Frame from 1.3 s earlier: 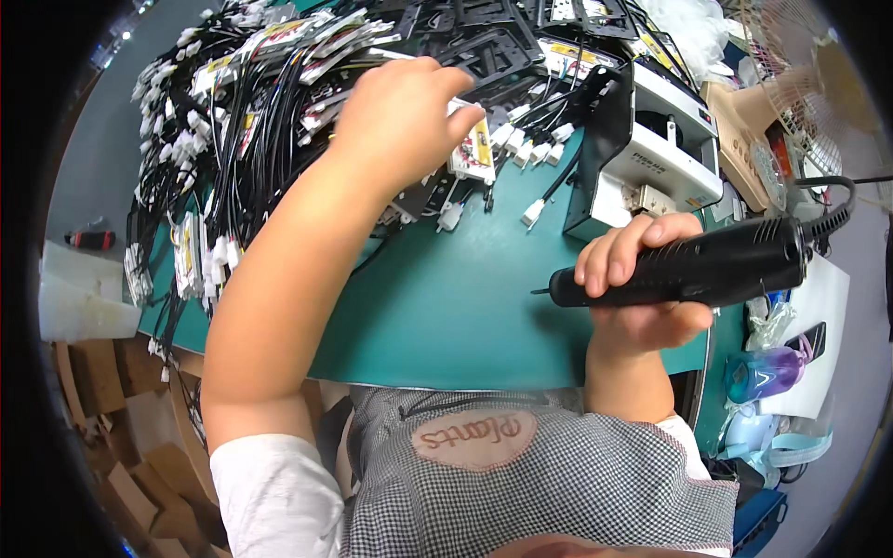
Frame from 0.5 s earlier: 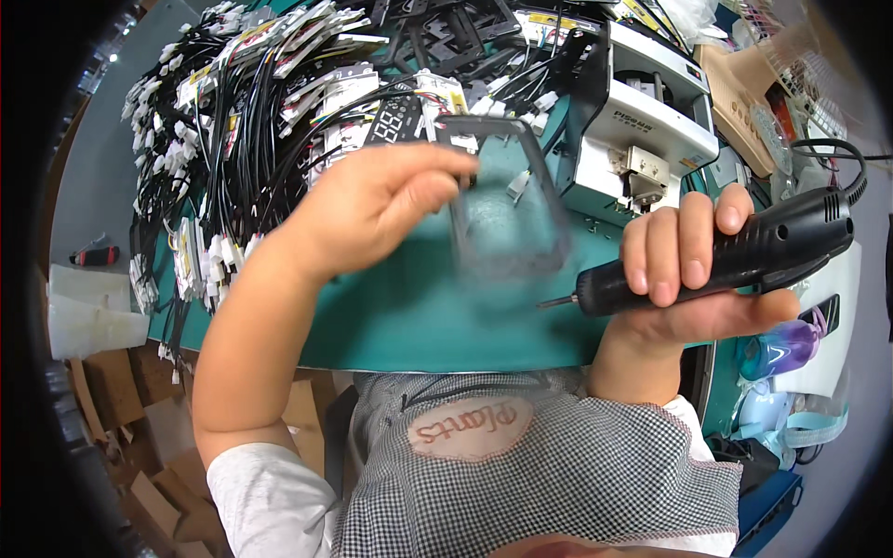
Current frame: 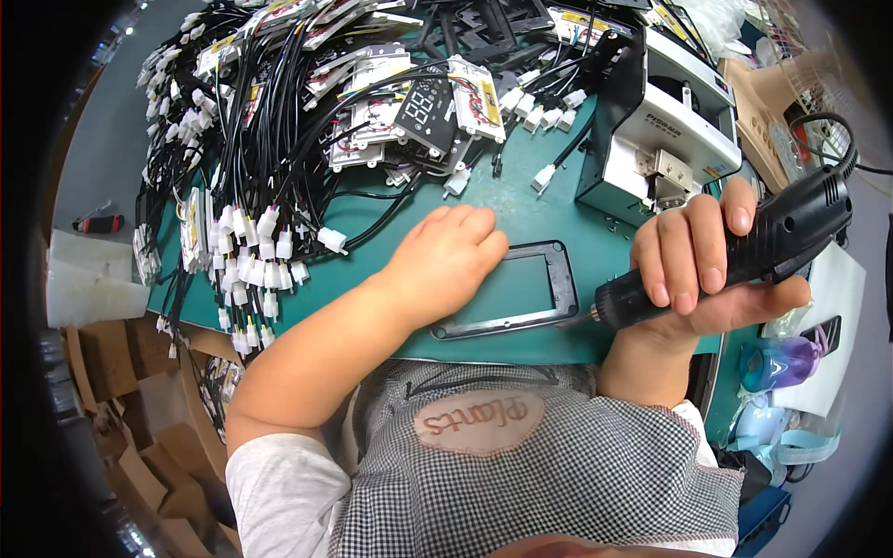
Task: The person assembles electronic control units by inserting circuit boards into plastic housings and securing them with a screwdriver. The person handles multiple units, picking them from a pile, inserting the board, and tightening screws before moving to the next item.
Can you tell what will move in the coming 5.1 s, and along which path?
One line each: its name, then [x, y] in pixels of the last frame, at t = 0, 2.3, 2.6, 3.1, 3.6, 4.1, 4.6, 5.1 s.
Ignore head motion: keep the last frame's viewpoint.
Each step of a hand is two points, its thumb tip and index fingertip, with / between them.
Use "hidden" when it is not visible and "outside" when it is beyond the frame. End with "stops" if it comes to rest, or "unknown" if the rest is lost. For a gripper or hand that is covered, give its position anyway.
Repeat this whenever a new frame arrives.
black electric screwdriver: [726, 257] [800, 251] [796, 234] [783, 270] [729, 275] [716, 335] [688, 333] [699, 329]
display circuit board with cables: [476, 99] [396, 247] [399, 250] [401, 215] [415, 236] stops
left hand: [488, 260]/[492, 246] [381, 293]/[383, 224] [388, 298]/[386, 233] [392, 251]/[392, 202] [403, 264]/[407, 222] [511, 324]/[519, 282] [524, 343]/[527, 347] [393, 268]/[394, 217]
right hand: [809, 304]/[746, 216] [821, 304]/[798, 195] [816, 276]/[778, 170] [822, 361]/[796, 229] [734, 312]/[720, 220] [777, 431]/[769, 315] [774, 399]/[740, 301] [774, 406]/[754, 295]

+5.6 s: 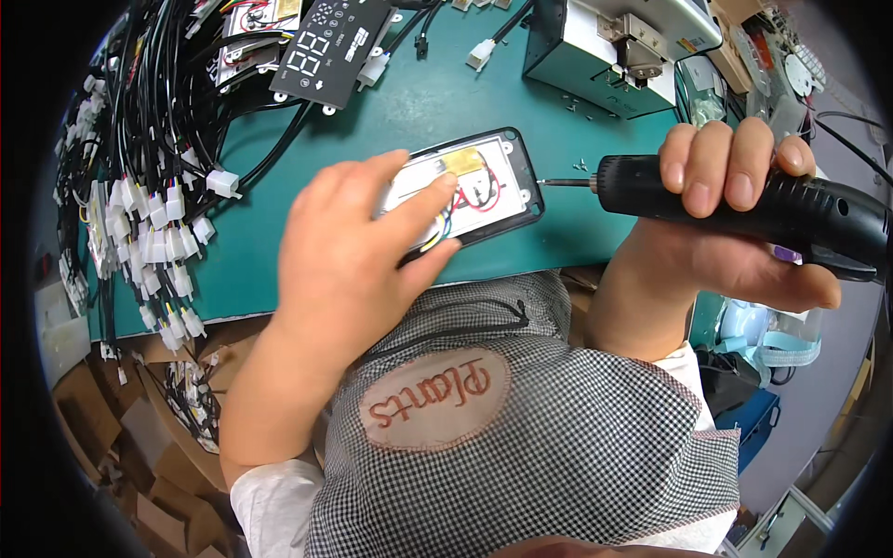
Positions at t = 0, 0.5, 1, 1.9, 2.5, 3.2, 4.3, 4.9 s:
black electric screwdriver: [739, 205] [713, 161] [695, 128] [798, 110] [786, 98] [705, 229] [800, 130] [696, 189]
black plastic housing frame: [458, 193] [469, 192] [470, 189] [482, 183] [483, 183] [480, 186] [483, 185] [462, 191]
display circuit board with cables: [452, 190] [464, 191] [465, 189] [477, 182] [479, 182] [473, 184] [477, 186] [461, 189]
left hand: [427, 246]/[442, 181] [434, 244]/[454, 189] [433, 244]/[456, 189] [447, 233]/[468, 179] [447, 232]/[468, 179] [434, 227]/[469, 175] [435, 235]/[466, 177] [395, 236]/[415, 159]
right hand: [819, 339]/[806, 164] [795, 282]/[734, 93] [759, 248]/[663, 75] unknown

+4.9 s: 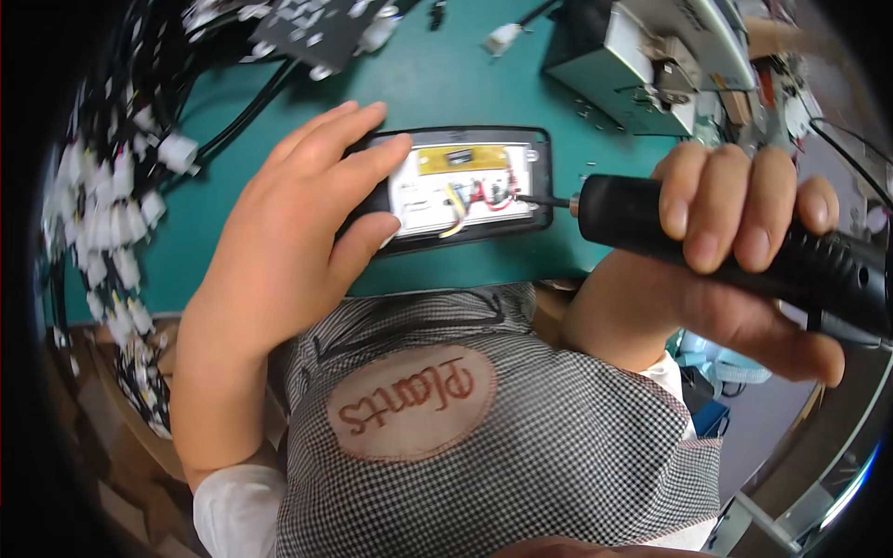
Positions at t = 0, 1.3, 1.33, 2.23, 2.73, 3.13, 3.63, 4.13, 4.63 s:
black electric screwdriver: [733, 247] [678, 298] [704, 299] [781, 194] [758, 180] [768, 175] [793, 195] [778, 188] [775, 188]
black plastic housing frame: [453, 188] [446, 191] [446, 193] [107, 455] hidden hidden hidden hidden hidden
display circuit board with cables: [455, 187] [449, 190] [449, 193] [107, 455] hidden hidden hidden hidden hidden
black plastic housing frame: hidden hidden hidden hidden hidden hidden hidden outside [427, 201]
left hand: [372, 233]/[406, 146] [391, 234]/[392, 152] [390, 235]/[391, 152] [126, 460]/[104, 463] unknown
right hand: [800, 406]/[829, 216] [729, 455]/[749, 243] [747, 457]/[786, 265] [832, 317]/[828, 160] [800, 295]/[760, 113] [774, 291]/[726, 113] [790, 300]/[749, 131] [817, 270]/[803, 146] [834, 269]/[807, 155]

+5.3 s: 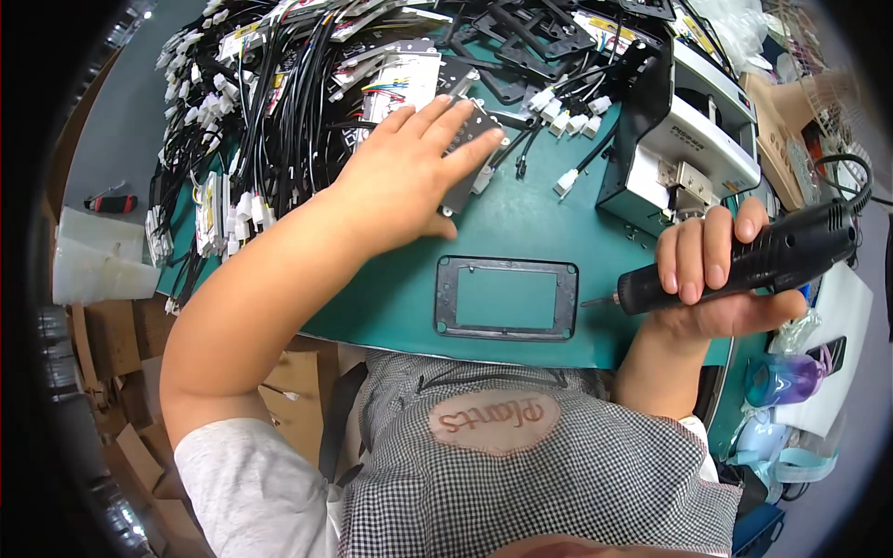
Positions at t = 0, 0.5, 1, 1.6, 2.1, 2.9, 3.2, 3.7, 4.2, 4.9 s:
black electric screwdriver: [739, 262] [730, 253] [773, 269] [808, 272] [782, 254] [690, 294] [682, 280] [714, 277] [787, 242] [771, 256]
black plastic housing frame: [507, 297] [507, 297] [507, 297] [507, 297] [507, 297] [518, 297] [519, 298] [536, 292] stops
display circuit board with cables: [458, 153] [352, 156] [224, 177] [343, 275] [345, 269] [513, 297] [513, 297] [531, 291] stops
right hand: [806, 322]/[748, 224] [799, 308]/[734, 214] [827, 341]/[796, 226] [816, 364]/[809, 227] [834, 358]/[800, 211] [752, 401]/[687, 243] [724, 382]/[652, 238] [760, 354]/[704, 233] [864, 305]/[815, 204] [853, 354]/[815, 215]

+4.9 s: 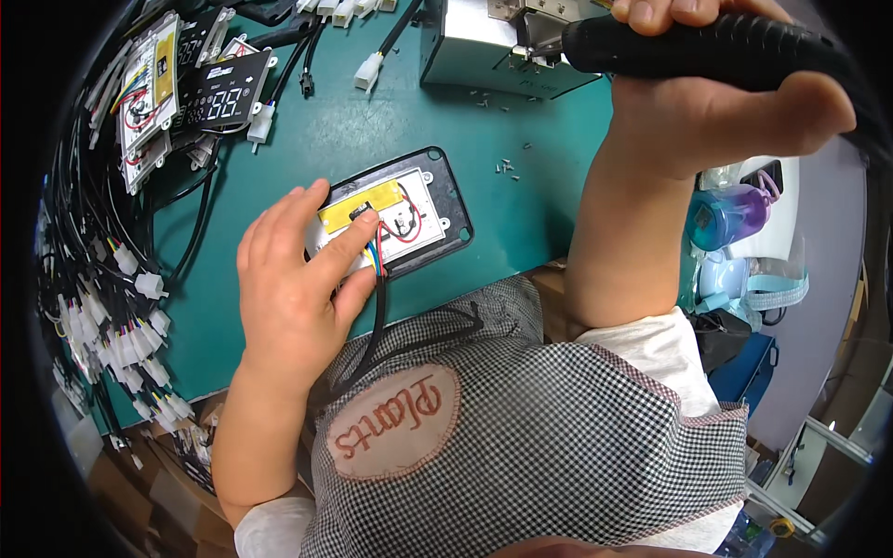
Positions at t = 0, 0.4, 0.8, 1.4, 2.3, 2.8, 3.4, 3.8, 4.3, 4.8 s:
black electric screwdriver: [719, 56] [637, 235] [591, 273] [741, 118] [420, 341] [317, 402] [633, 209] [674, 99] [648, 81] [583, 83]
black plastic housing frame: [385, 221] [385, 221] [382, 223] [385, 222] [358, 235] [343, 239] [388, 220] [171, 346] hidden hidden
display circuit board with cables: [376, 223] [376, 223] [374, 227] [376, 226] [354, 237] [335, 246] [381, 228] [169, 362] hidden hidden

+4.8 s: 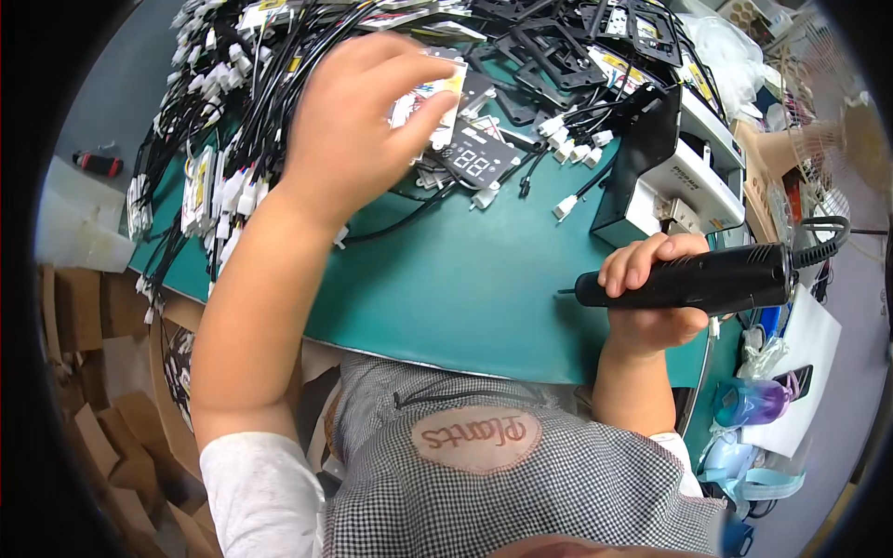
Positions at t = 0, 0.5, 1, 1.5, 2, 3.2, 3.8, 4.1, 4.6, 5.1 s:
black electric screwdriver: [687, 282] [704, 278] [720, 291] [706, 274] [709, 275] [722, 369] [711, 335] [716, 349] [727, 357] [731, 346]
black plastic housing frame: hidden hidden [512, 271] [506, 300] [498, 291] stops
display circuit board with cables: [430, 92] [430, 92] [430, 92] [430, 92] [430, 92] [430, 92] [430, 92] [430, 92] [339, 81] [133, 112]
left hand: [440, 99]/[444, 70] [526, 49]/[522, 45] [525, 223]/[526, 211] [499, 261]/[483, 253] [462, 297]/[473, 285] [561, 346]/[569, 316] [543, 349]/[555, 332] [405, 85]/[455, 62] unknown
right hand: [706, 334]/[664, 244] [713, 338]/[674, 245] [776, 337]/[730, 264] [772, 315]/[717, 238] [776, 309]/[727, 235] [763, 446]/[767, 351] [782, 374]/[750, 292] [775, 406]/[752, 309] [779, 414]/[760, 320] [782, 408]/[772, 311]

